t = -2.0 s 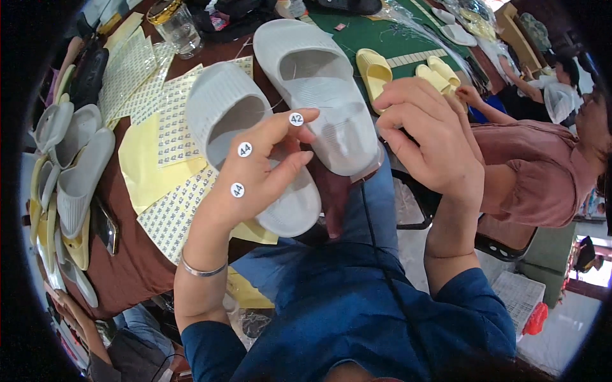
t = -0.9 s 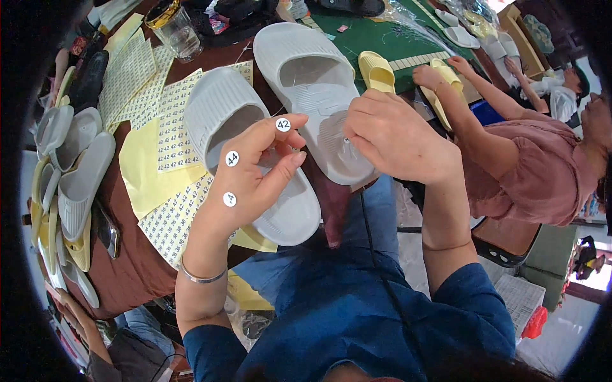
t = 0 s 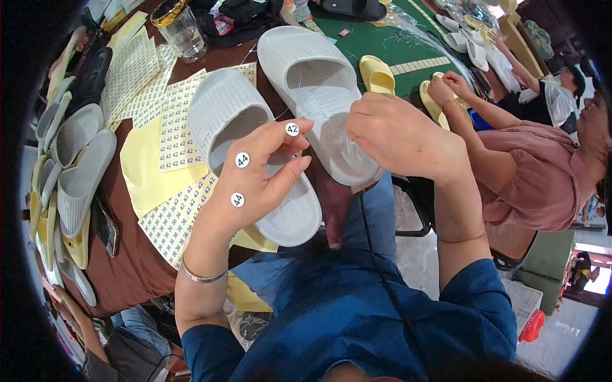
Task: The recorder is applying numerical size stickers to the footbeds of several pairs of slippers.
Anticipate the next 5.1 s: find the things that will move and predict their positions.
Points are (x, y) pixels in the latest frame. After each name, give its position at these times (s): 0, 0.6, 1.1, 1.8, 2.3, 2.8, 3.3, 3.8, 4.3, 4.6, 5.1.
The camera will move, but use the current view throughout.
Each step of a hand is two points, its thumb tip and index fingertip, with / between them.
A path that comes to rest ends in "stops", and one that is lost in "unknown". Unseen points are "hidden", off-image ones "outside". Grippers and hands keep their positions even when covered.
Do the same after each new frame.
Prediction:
gray ribbed slipper: (250, 153) (250, 153) (252, 149) (144, 191) (68, 222) stops
gray ribbed slipper: (321, 103) (321, 103) (306, 94) (115, 83) (41, 163) stops
yellow slipper: hidden hidden hidden hidden hidden hidden (347, 76) (347, 76) (347, 76) (350, 64) (383, 63)
yellow slipper: (378, 78) (378, 78) (378, 78) (378, 78) (378, 78) (378, 78) (378, 78) (378, 78) (378, 78) (362, 49) (374, 48)
round size 44 sticker: (242, 159) (232, 161) (198, 117) hidden hidden (217, 117) (212, 135) (198, 141) (208, 146) (237, 153) (264, 132)
left hand: (306, 161)/(310, 124) (294, 142)/(296, 110) (233, 94)/(220, 75) (200, 75)/(196, 69) (197, 79)/(192, 73) (235, 103)/(234, 84) (245, 112)/(247, 75) (245, 115)/(242, 85) (250, 127)/(252, 102) (266, 132)/(268, 107) (282, 125)/(282, 104)
right hand: (366, 143)/(366, 135) (365, 115)/(348, 91) (278, 143)/(251, 106) (134, 158)/(113, 156) (42, 142)/(45, 120) (354, 86)/(352, 76) (358, 111)/(354, 99) (363, 133)/(366, 133) (356, 94)/(356, 82) (363, 81)/(364, 74) (386, 65)/(390, 62)

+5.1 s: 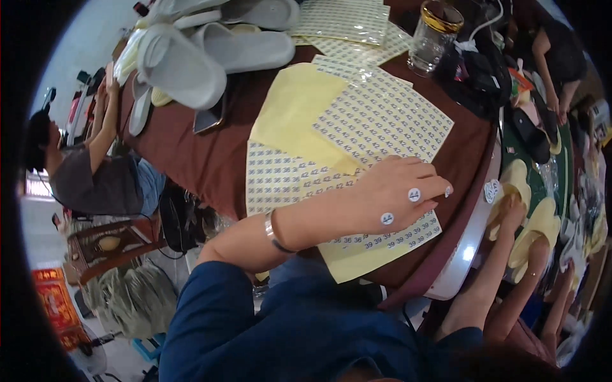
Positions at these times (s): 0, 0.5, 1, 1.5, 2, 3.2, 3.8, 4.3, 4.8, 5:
yellow slipper: (509, 196) (499, 195) (516, 249) (412, 158) stops
yellow slipper: (518, 191) (522, 213) (564, 293) (512, 245) (514, 214) (452, 214) stops
sheet of size 36 stickers: (285, 181) (285, 181) (285, 181) (285, 181) (285, 181) (239, 192) (249, 195) (254, 190) (247, 190) (253, 186)
round size 44 sticker: (414, 195) hidden hidden hidden (341, 130) hidden hidden (220, 278) (217, 264) (212, 250)
left hand: (430, 204)/(446, 191) (328, 62)/(345, 44) (317, 71)/(333, 55) (378, 128)/(367, 88) (400, 149)/(394, 102) (354, 92)/(343, 55) (214, 263)/(173, 243) (258, 252)/(229, 225) (249, 239)/(239, 215) (254, 235)/(242, 206)
right hand: (508, 197)/(512, 198) (530, 218)/(536, 220) (495, 279)/(511, 268) (527, 224)/(548, 207) (499, 235)/(531, 227) (296, 246)/(290, 229) (293, 237)/(286, 224) (270, 250)/(268, 239) stops

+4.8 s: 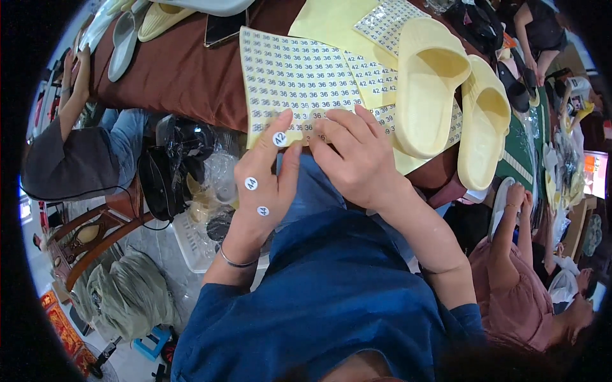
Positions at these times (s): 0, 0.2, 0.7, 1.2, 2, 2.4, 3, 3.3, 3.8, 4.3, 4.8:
sheet of size 36 stickers: (296, 86) (301, 84) (308, 84) (314, 83) (319, 60) (317, 64) stops
round size 36 sticker: hidden hidden (321, 137) (333, 139) (498, 156) (492, 164) (487, 162) (485, 162) (481, 161) (477, 161) (487, 161)
round size 44 sticker: (251, 183) (238, 170) (243, 158) (254, 165) (257, 110) (299, 141) (425, 78) (417, 75) (415, 73) (415, 80) (435, 166)
left hand: (293, 146)/(289, 111) (295, 144)/(283, 109) (310, 143)/(287, 100) (322, 143)/(300, 99) (312, 101)/(307, 63) (366, 142)/(371, 99) (468, 109)/(478, 87) (462, 106)/(472, 84) (459, 108)/(465, 86) (455, 113)/(463, 94) (450, 177)/(469, 171)
right hand: (320, 156)/(319, 142) (324, 155)/(321, 143) (327, 154)/(328, 139) (341, 150)/(341, 138) (496, 165)/(500, 161) (488, 176)/(493, 170) (483, 181)/(486, 170) (481, 179)/(483, 170) (497, 179)/(499, 169) (480, 176)/(483, 169) (487, 177)/(490, 167)

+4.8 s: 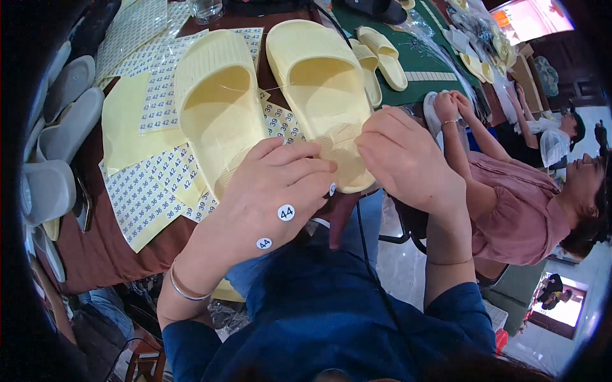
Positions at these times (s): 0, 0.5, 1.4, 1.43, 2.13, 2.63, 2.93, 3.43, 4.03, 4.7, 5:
yellow slipper: (223, 122) (223, 122) (223, 122) (223, 122) (223, 122) (211, 114) (100, 57) (57, 286) (54, 265) (63, 282) (63, 282)
yellow slipper: (322, 103) (322, 103) (322, 103) (322, 103) (322, 103) (293, 101) (177, 24) (60, 272) (60, 252) stops
gray ribbed slipper: hidden hidden hidden hidden (392, 131) (392, 131) (392, 131) (392, 131) (392, 131) (392, 131) (380, 91)
round size 36 sticker: (357, 141) (354, 143) (349, 146) (348, 146) (352, 145) (304, 146) (190, 150) hidden hidden hidden hidden
round size 44 sticker: (286, 212) (287, 215) (287, 215) (286, 215) (223, 117) (245, 68) (88, 92) hidden hidden hidden (178, 236)
left hand: (316, 202)/(330, 184) (317, 204)/(331, 184) (316, 207)/(331, 185) (315, 207)/(330, 185) (248, 112)/(252, 50) (253, 77)/(224, 17) unknown
right hand: (370, 157)/(365, 146) (371, 162)/(364, 143) (372, 165)/(367, 152) (371, 166)/(366, 152) (377, 124)/(379, 96) (337, 125)/(338, 98) (307, 143)/(303, 112) (313, 150)/(309, 123) (416, 93)/(418, 87) (366, 86)/(379, 70) (368, 79)/(375, 74)

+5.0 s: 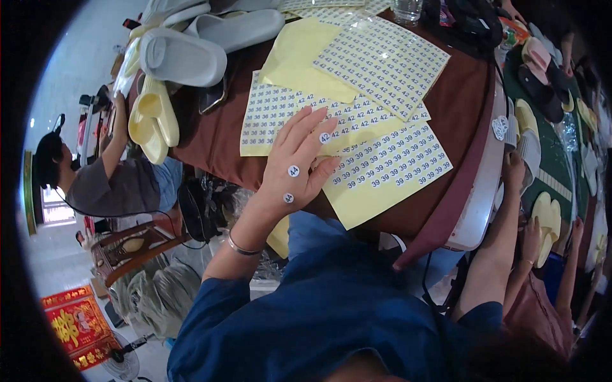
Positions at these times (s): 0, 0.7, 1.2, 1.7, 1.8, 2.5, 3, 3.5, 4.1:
gray ribbed slipper: (512, 170) (546, 254) (374, 137) (375, 118) stops
gray ribbed slipper: (528, 160) (561, 171) (454, 157) (458, 138) stops
round size 44 sticker: (294, 171) (286, 170) (290, 106) (391, 148) (396, 157) (391, 170) (393, 171) (394, 172) hidden
left hand: (334, 160)/(333, 123) (330, 156)/(332, 133) (368, 100)/(382, 71) (418, 154)/(453, 144) (416, 159)/(449, 147) (410, 171)/(437, 157) (411, 170)/(443, 152) (409, 170)/(443, 156) (413, 157)/(442, 149)
right hand: (505, 152)/(512, 151) (571, 212)/(576, 209) (464, 153)/(471, 137) (446, 198)/(454, 188) (426, 187)/(432, 172) (404, 184)/(402, 163) (408, 192)/(403, 178) (410, 183)/(410, 170) (499, 212)/(506, 207)

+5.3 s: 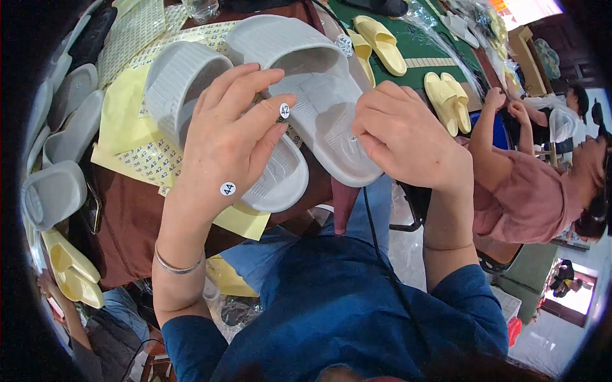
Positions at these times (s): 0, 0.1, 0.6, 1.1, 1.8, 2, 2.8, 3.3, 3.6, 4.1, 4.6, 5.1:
gray ribbed slipper: (225, 126) (225, 126) (225, 126) (225, 126) (217, 114) (217, 111) hidden hidden hidden hidden hidden hidden
gray ribbed slipper: (311, 95) (311, 95) (311, 95) (311, 95) (297, 77) (292, 68) hidden (46, 244) (46, 244) hidden hidden hidden
yellow slipper: (361, 55) (361, 55) (361, 55) (361, 55) (361, 55) (361, 55) (361, 55) (361, 55) (361, 55) (361, 55) (361, 55) (369, 45)
round size 44 sticker: (354, 139) (354, 139) (349, 135) (348, 135) (331, 117) (327, 104) hidden hidden hidden hidden hidden hidden
left hand: (273, 127)/(286, 102) (274, 126)/(287, 101) (272, 128)/(285, 103) (259, 109)/(295, 70) (258, 84)/(286, 58) (248, 70)/(266, 50) unknown
right hand: (368, 137)/(368, 133) (368, 136)/(367, 132) (363, 141)/(361, 132) (382, 140)/(380, 127) (356, 185)/(354, 182) (350, 180)/(347, 176) (334, 156)/(330, 151) (299, 171)/(298, 165) (287, 180)/(290, 173) (400, 63)/(402, 62) (363, 61)/(375, 50) (379, 49)/(379, 37)

